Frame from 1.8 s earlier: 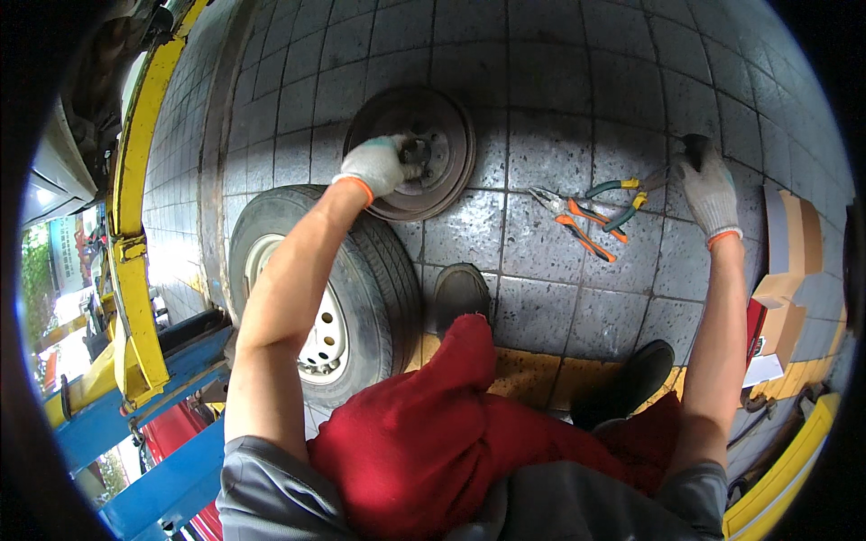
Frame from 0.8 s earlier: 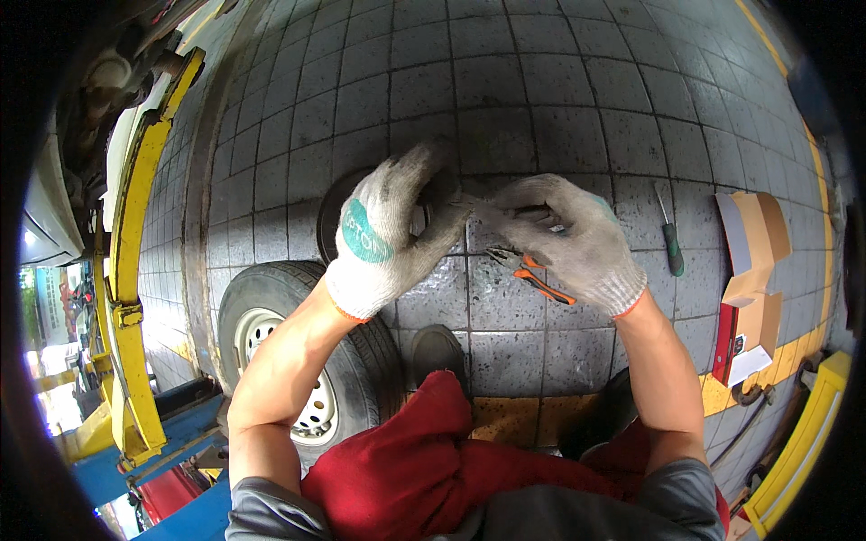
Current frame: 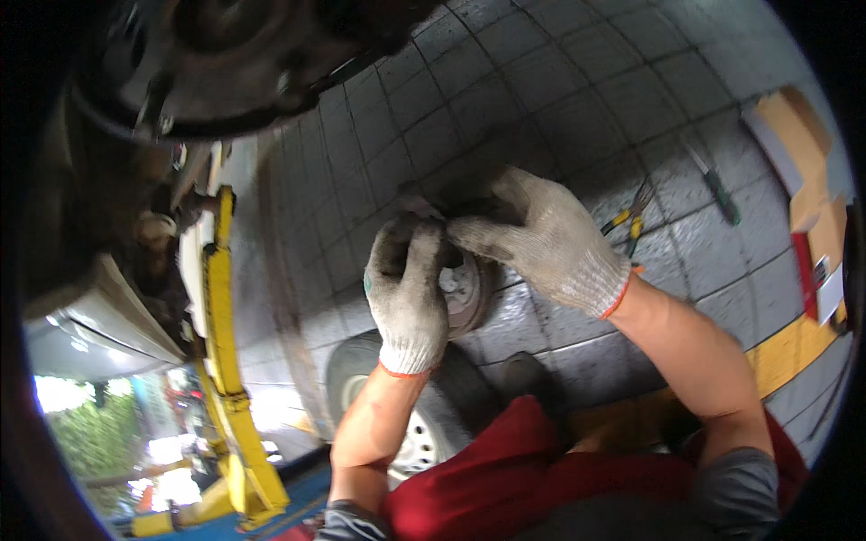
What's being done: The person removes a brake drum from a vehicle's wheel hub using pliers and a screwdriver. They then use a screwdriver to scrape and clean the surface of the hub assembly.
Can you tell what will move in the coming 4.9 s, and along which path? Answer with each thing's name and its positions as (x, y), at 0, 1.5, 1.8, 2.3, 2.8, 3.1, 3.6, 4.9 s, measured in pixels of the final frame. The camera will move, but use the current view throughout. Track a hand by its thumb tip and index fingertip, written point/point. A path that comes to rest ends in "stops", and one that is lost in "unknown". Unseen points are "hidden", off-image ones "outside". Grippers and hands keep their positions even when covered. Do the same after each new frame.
left hand: (430, 228)/(437, 217) (193, 125)/(133, 99) (221, 115)/(175, 90) (233, 93)/(205, 69) (293, 83)/(122, 145) (321, 49)/(136, 148) (324, 73)/(141, 136) (280, 81)/(185, 73)
right hand: (462, 229)/(461, 202) (461, 140)/(448, 97) (405, 100)/(392, 56) (353, 73)/(348, 32) (350, 72)/(333, 29) (365, 77)/(344, 31) (367, 125)/(368, 70) (337, 100)/(337, 76)

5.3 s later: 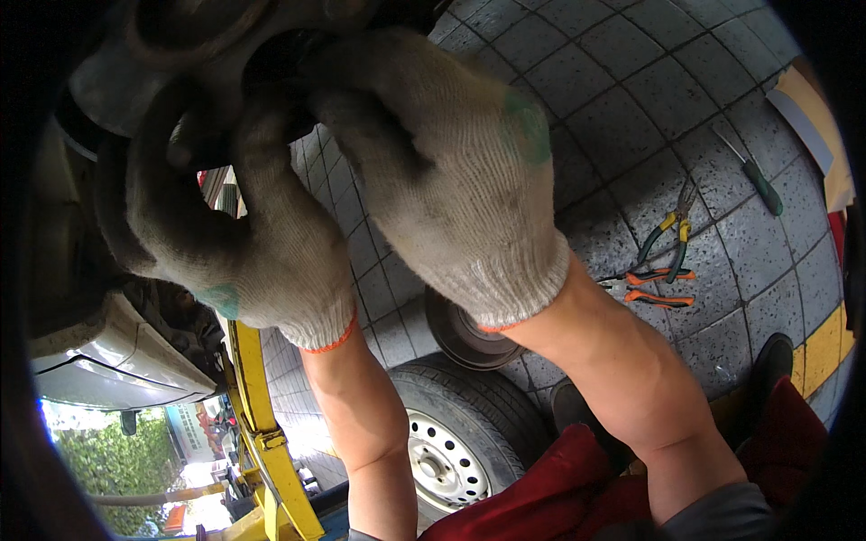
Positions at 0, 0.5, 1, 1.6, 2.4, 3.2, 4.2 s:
left hand: (262, 103)/(162, 114) (271, 91)/(161, 101) (315, 62)/(149, 138) (310, 55)/(198, 113) (291, 119)/(207, 148) (296, 103)/(238, 136) (285, 113)/(277, 115)
right hand: (338, 119)/(338, 87) (330, 106)/(344, 82) (329, 119)/(336, 95) (324, 143)/(358, 81) (355, 187)/(327, 109) (413, 221)/(383, 176) (655, 266)/(657, 229)

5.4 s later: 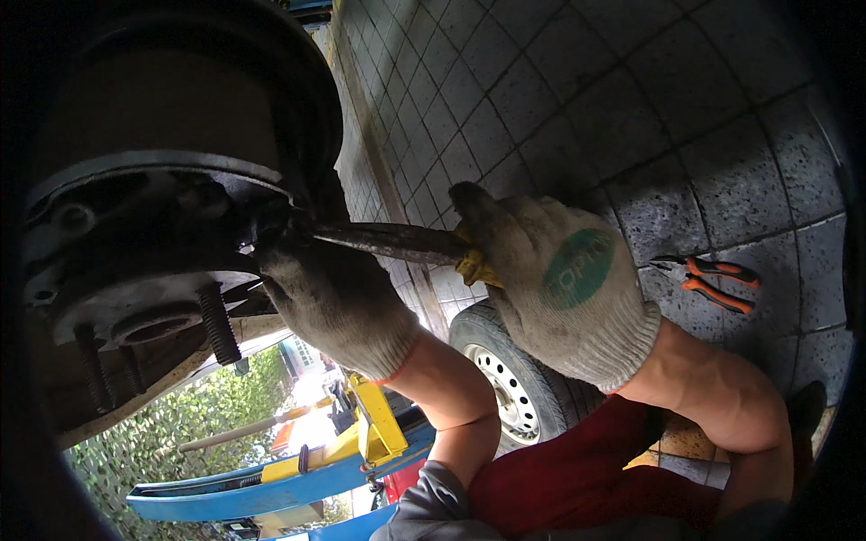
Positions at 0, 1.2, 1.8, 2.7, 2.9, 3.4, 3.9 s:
yellow and green needle-nose pliers: (453, 254) (457, 274) (507, 193) hidden hidden hidden (755, 209)
left hand: (311, 238)/(283, 222) (310, 230)/(267, 217) (331, 198)/(280, 196) (289, 227)/(267, 222) (239, 256)/(242, 182) (274, 226)/(284, 165) (305, 210)/(313, 150)
right hand: (493, 283)/(475, 197) (463, 295)/(475, 251) (533, 213)/(528, 156) (713, 153)/(728, 105) outside outside unknown

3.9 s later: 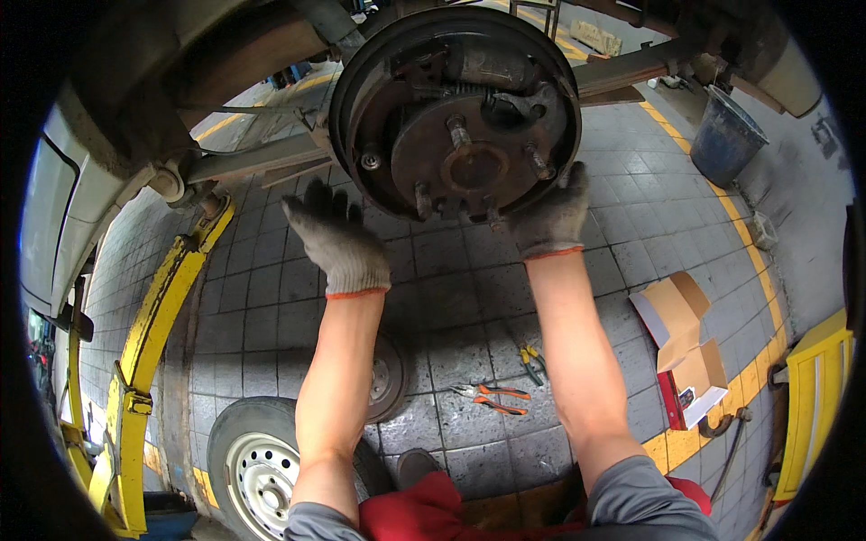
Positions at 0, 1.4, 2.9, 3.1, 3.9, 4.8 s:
round metal brake drum: (383, 377) (383, 377) (359, 375) (361, 374) (423, 389) (479, 263)
left hand: (288, 195)/(318, 171) (478, 214)/(459, 119) (399, 425)/(378, 404) (389, 422)/(381, 408) (310, 390)/(350, 373) (291, 264)/(357, 227)
right hand: (581, 155)/(540, 131) (554, 129)/(535, 74) unknown

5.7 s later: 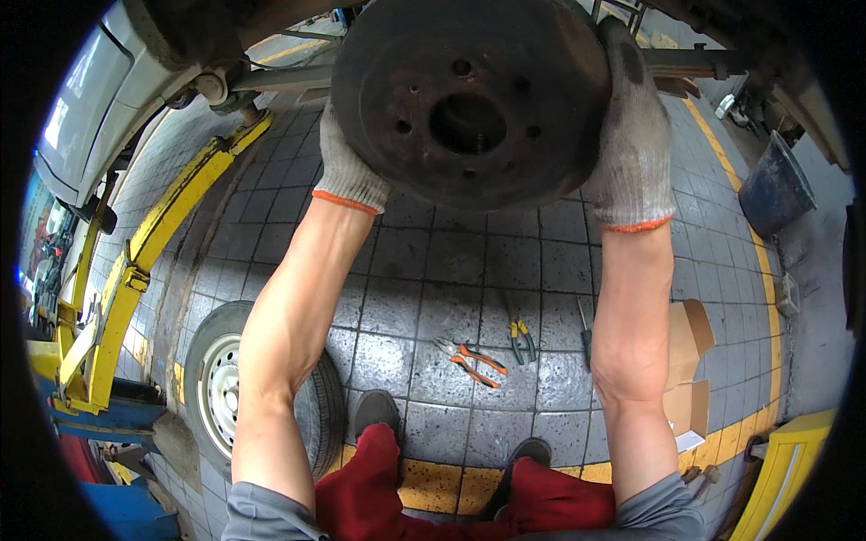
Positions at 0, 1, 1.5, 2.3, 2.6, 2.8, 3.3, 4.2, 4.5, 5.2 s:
round metal brake drum: (468, 105) (468, 103) (464, 87) (470, 93) (470, 95) (475, 93) (477, 70) stops
green-handled screwdriver: (586, 337) (586, 337) (586, 337) (586, 337) (586, 337) (586, 337) (586, 337) (612, 287) (686, 236) (512, 277)
left hand: (347, 73)/(389, 51) (365, 64)/(416, 45) (320, 70)/(361, 51) (332, 103)/(359, 88) (328, 100)/(356, 90) (326, 98)/(355, 85) (304, 87)/(332, 68) (328, 35)/(315, 8) (352, 33)/outside (368, 29)/outside
right hand: (593, 64)/(601, 27) (590, 28)/(574, 14) (576, 58)/(581, 22) (574, 43)/outside (589, 35)/outside (580, 33)/outside (640, 137)/(637, 114) (613, 319)/(623, 298) (660, 322)/(699, 273) (583, 252)/(638, 174)

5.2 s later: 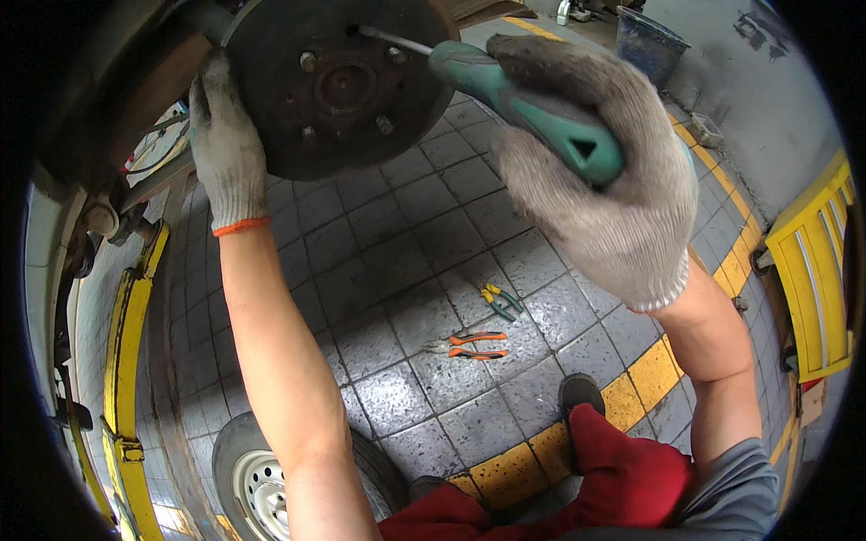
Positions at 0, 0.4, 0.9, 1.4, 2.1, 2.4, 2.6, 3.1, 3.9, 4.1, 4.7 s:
green-handled screwdriver: (487, 81) (372, 11) (395, 58) (388, 43) (450, 24) (404, 48) (400, 38) (397, 73) (439, 77) (455, 79) outside
left hand: (221, 83)/(218, 55) (229, 54)/(227, 46) (239, 46)/(235, 56) (255, 64)/(234, 44) (228, 73)/(221, 53) (226, 67)/(230, 53) (225, 62)/(227, 51) (216, 64)/(226, 59) (218, 64)/(221, 52) (219, 70)/(221, 61) (213, 69)/(220, 62)
right hand: (515, 146)/(524, 47) outside (390, 82)/(428, 81) (369, 53)/(405, 55) (401, 31)/(425, 54) (381, 83)/(415, 82) (379, 122)/(411, 119) (372, 144)/(390, 115) (403, 27)/(429, 29) (412, 73)/(442, 100) (414, 13)/(438, 19)

